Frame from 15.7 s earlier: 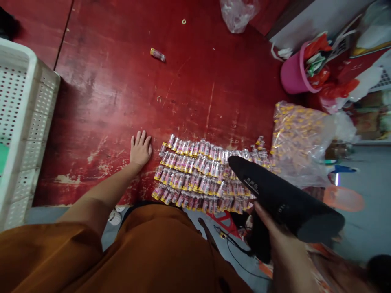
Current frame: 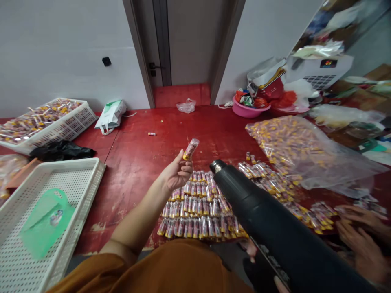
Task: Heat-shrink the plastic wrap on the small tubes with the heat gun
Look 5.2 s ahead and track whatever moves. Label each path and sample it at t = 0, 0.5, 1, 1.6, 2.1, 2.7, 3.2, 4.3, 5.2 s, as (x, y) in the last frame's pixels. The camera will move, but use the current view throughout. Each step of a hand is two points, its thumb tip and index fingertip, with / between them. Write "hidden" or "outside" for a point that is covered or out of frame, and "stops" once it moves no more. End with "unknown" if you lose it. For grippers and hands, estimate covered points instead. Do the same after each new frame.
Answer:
black heat gun: hidden (270, 215) (233, 182) (208, 183) (232, 204) (225, 213) (200, 209) (234, 206) (257, 193)
small pink tube with yellow cap: (191, 149) hidden hidden (163, 180) stops

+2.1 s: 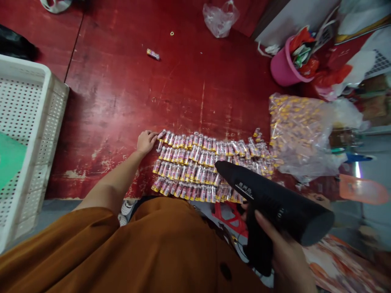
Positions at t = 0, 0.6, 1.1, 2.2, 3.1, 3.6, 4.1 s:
black heat gun: (273, 203) (261, 211) (228, 197) (274, 206) (296, 193) (302, 218) hidden
left hand: (156, 136)/(158, 134) (155, 137)/(157, 134) (153, 145)/(156, 145) (150, 147)/(156, 148) (147, 139)/(146, 135) stops
right hand: (253, 209)/(253, 205) (245, 222)/(239, 216) (214, 212)/(213, 208) (253, 213)/(252, 205) (285, 198)/(276, 199) (291, 226)/(276, 223) unknown

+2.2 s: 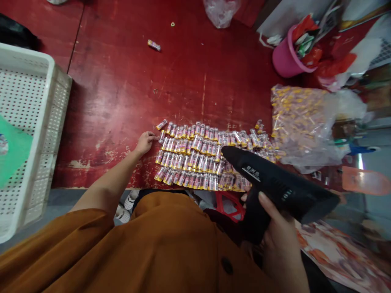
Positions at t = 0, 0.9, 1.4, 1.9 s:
black heat gun: (278, 186) (299, 174) (306, 198) hidden
left hand: (152, 139)/(158, 140) (149, 131)/(148, 126) stops
right hand: (256, 192)/(255, 187) (289, 178)/(279, 182) (295, 204)/(280, 205) unknown

